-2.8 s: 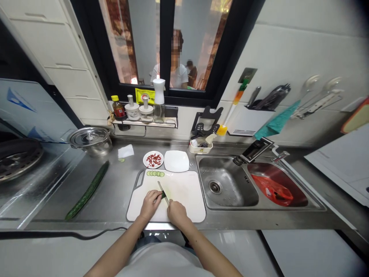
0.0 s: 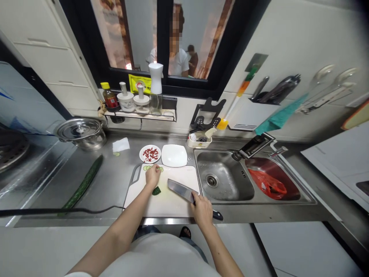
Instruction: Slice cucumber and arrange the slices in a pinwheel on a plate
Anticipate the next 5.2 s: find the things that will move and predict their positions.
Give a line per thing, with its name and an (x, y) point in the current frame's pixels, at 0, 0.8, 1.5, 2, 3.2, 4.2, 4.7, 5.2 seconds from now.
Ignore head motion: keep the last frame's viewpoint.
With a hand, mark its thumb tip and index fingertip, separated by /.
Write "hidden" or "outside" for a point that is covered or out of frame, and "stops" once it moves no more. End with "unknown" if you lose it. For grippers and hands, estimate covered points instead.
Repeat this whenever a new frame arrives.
kitchen knife with black handle: (188, 195) (187, 193) (182, 190) (177, 186) (163, 191) (167, 202) (164, 195) (165, 197)
left hand: (159, 169)/(159, 168) (160, 169)/(159, 169) (154, 176)/(155, 175) (154, 186)/(156, 185) (157, 191)/(160, 188) stops
right hand: (194, 203)/(193, 192) (193, 202)/(191, 192) (187, 196)/(185, 191) (181, 191)/(178, 191) (169, 199)/(169, 201) (174, 209)/(172, 209) (171, 205)/(169, 204) (171, 205)/(169, 205)

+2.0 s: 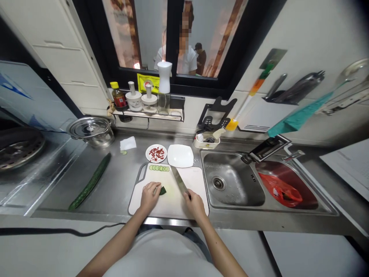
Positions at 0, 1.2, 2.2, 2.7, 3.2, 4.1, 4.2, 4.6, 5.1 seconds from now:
kitchen knife with black handle: (182, 188) (169, 192) (172, 203) (170, 196) (170, 198) (168, 194) (167, 192) (165, 189) (164, 187)
right hand: (187, 193)/(183, 193) (175, 201)/(174, 202) (179, 211)/(177, 211) (176, 206)/(174, 205) (176, 207)/(174, 206) (174, 204)/(172, 203) (173, 202)/(171, 202) (171, 199)/(169, 197) (170, 197)/(168, 195)

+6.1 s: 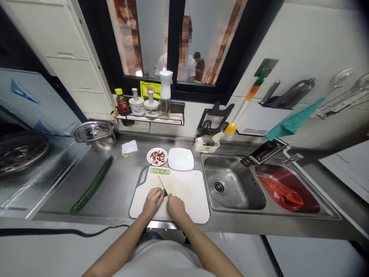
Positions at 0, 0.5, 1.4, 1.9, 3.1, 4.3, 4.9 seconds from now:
kitchen knife with black handle: (165, 191) (166, 193) (176, 209) (185, 202) (191, 202) (194, 205) (193, 200)
round cucumber slice: hidden hidden hidden hidden (183, 191) (170, 172) (170, 172)
left hand: (163, 194)/(166, 193) (163, 194)/(166, 193) (163, 194)/(165, 192) (162, 193)/(164, 191) (183, 190)/(183, 189) (167, 172)/(168, 172) (163, 174)/(164, 172)
right hand: (172, 200)/(169, 199) (174, 203)/(171, 202) (184, 218)/(181, 219) (191, 209)/(189, 208) (192, 209)/(190, 196) (199, 213)/(198, 203) (198, 208)/(196, 204)

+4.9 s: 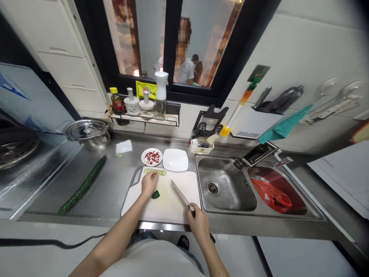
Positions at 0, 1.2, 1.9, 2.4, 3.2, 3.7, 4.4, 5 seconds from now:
kitchen knife with black handle: (186, 201) (182, 198) (182, 197) (187, 194) (188, 196) (187, 195) (186, 196) (175, 204)
short cucumber end piece: (155, 195) (134, 172) (136, 173) stops
round cucumber slice: (164, 173) (164, 173) (164, 173) (164, 173) (164, 172) (164, 172) (161, 180) (158, 188)
left hand: (157, 174)/(157, 173) (137, 172)/(133, 169) (140, 174)/(136, 169) (155, 173)/(155, 170) (164, 172)/(162, 171) (163, 172)/(163, 172) (157, 187)/(160, 190) (155, 186)/(157, 185)
right hand: (190, 208)/(188, 204) (186, 203)/(185, 202) (187, 202)/(186, 201) (188, 202)/(187, 203) (189, 204)/(187, 206) (188, 204)/(186, 206) (188, 204)/(186, 207) (180, 210)/(181, 213)

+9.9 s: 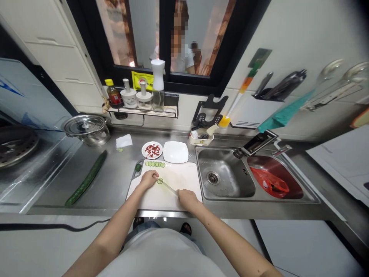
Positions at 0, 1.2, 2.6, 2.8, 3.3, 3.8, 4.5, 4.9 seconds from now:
kitchen knife with black handle: (172, 190) (186, 195) (185, 192) (185, 191) (186, 193) (185, 195) (176, 198) (175, 198)
round cucumber slice: (163, 165) (163, 165) (163, 165) (163, 165) (164, 165) (161, 179) (159, 183) (160, 183)
round cucumber slice: (160, 181) (161, 180) (147, 170) stops
left hand: (156, 179)/(157, 177) (161, 180)/(160, 180) (151, 170)/(150, 169) (160, 168)/(159, 164) (163, 165)/(164, 165) (160, 177)/(163, 177) (155, 180)/(156, 179) (156, 180)/(156, 178)
right hand: (183, 197)/(179, 196) (191, 201)/(188, 203) (190, 198)/(187, 201) (190, 197)/(188, 201) (190, 200)/(188, 203) (189, 201)/(187, 203) (183, 203)/(182, 205) (182, 203)/(181, 205)

